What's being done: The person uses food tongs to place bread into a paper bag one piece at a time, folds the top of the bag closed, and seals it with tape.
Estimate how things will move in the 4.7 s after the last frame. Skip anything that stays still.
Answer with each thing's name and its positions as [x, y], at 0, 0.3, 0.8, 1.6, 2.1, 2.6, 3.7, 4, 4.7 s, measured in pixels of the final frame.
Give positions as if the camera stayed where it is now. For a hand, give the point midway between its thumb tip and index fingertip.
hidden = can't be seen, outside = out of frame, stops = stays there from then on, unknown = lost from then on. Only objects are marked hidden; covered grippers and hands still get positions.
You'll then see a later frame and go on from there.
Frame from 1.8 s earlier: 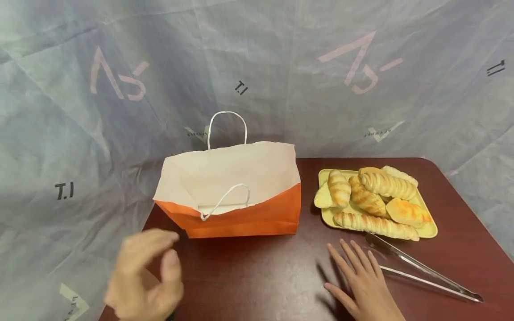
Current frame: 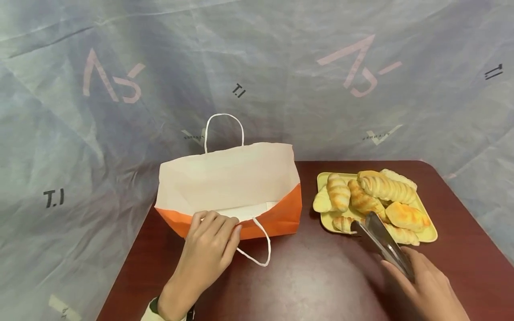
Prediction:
orange paper bag with white handles: [230, 192] [230, 193] [232, 196] [233, 197] [231, 198] [230, 199] [230, 202] stops
metal food tongs: [390, 251] [378, 239] [358, 221] [350, 214] [354, 219] [368, 223] [358, 221] [351, 220] [325, 215]
small striped bread roll: [338, 192] [338, 192] [338, 192] [336, 187] [338, 186] [349, 181] [334, 169] [324, 166] [292, 162]
left hand: [238, 227] [238, 233] [237, 237] [236, 238] [234, 239] [233, 242] [231, 248] stops
right hand: [392, 257] [377, 243] [361, 225] [356, 220] [360, 223] [375, 229] [368, 229] [360, 228] [337, 223]

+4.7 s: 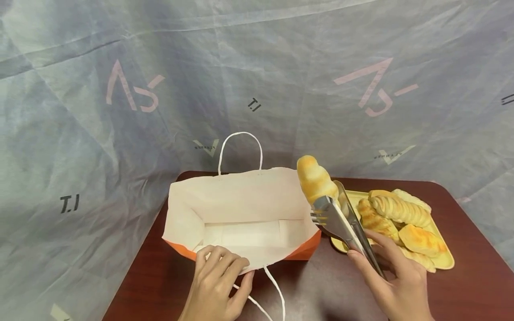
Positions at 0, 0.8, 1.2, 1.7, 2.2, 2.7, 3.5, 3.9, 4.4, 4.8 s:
metal food tongs: [356, 241] [333, 234] [326, 233] [322, 234] [325, 232] [359, 236] [385, 261] [388, 264] [409, 262] [414, 264]
small striped bread roll: [316, 181] [288, 186] [278, 187] [269, 211] [233, 230] stops
right hand: [357, 244] [334, 241] [324, 241] [320, 239] [328, 239] [360, 243] [383, 265] [386, 271] [405, 265] [409, 268]

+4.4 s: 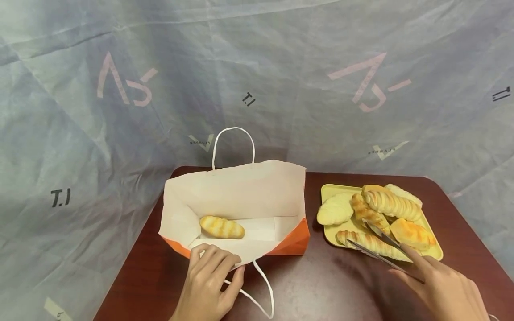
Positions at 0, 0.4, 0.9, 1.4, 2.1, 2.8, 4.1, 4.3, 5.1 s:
metal food tongs: [398, 255] [402, 258] [410, 263] [408, 256] [409, 254] [419, 252] [410, 239] stops
long ridged bread stick: [377, 244] [377, 244] [377, 244] [376, 244] [376, 238] [378, 232] [368, 218] [365, 217] [359, 209]
right hand: [394, 258] [398, 261] [401, 259] [402, 259] [402, 256] [414, 252] [412, 242] stops

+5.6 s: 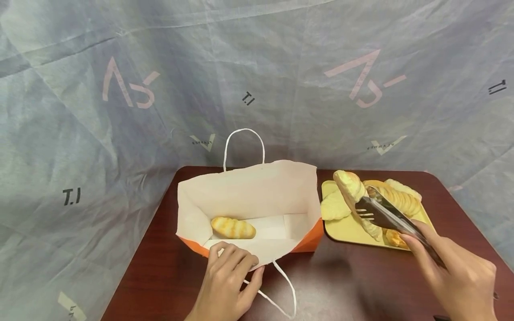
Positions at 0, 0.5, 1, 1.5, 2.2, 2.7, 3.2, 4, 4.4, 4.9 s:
metal food tongs: [406, 230] [403, 229] [394, 220] [381, 213] [333, 195] [314, 198] [306, 208] [309, 212] [315, 212] [330, 212]
long ridged bread stick: [358, 203] [353, 200] [341, 192] [322, 186] [279, 182] [268, 192] [260, 203] [252, 232] stops
right hand: [412, 236] [408, 232] [403, 228] [388, 219] [336, 204] [315, 202] [306, 211] [303, 214] [313, 214] [331, 216]

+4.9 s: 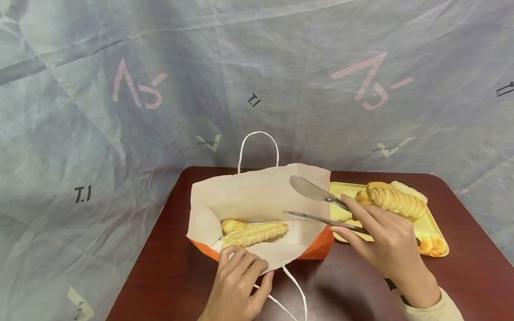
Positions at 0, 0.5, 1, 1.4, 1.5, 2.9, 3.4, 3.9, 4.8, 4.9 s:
metal food tongs: [339, 212] [356, 221] [372, 230] [392, 236] [400, 237] [428, 262] [426, 263] [428, 265] [444, 263] [447, 266]
left hand: [269, 272] [271, 273] [272, 275] [271, 276] [271, 277] [273, 279] stops
right hand: [341, 216] [355, 224] [373, 233] [395, 240] [402, 241] [420, 261] [417, 263] [419, 264] [446, 266] [448, 267]

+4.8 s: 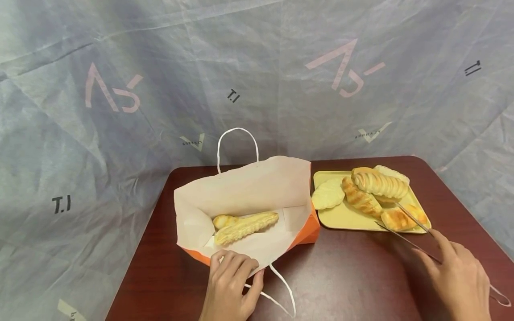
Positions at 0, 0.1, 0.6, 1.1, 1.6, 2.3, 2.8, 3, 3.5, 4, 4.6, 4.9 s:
metal food tongs: [424, 241] [427, 243] [423, 240] [419, 238] [432, 239] [422, 235] [421, 234] [420, 234] [419, 235] [414, 234] [416, 239] [419, 239]
orange-topped bread slice: [404, 218] [404, 218] [401, 217] [400, 218] [407, 216] [392, 210] [387, 207] [386, 207] [390, 207] [385, 206] [385, 210] [390, 211]
right hand: [426, 243] [428, 244] [422, 240] [414, 237] [435, 245] [425, 238] [424, 238] [423, 238] [423, 238] [417, 238] [418, 242] [419, 243]

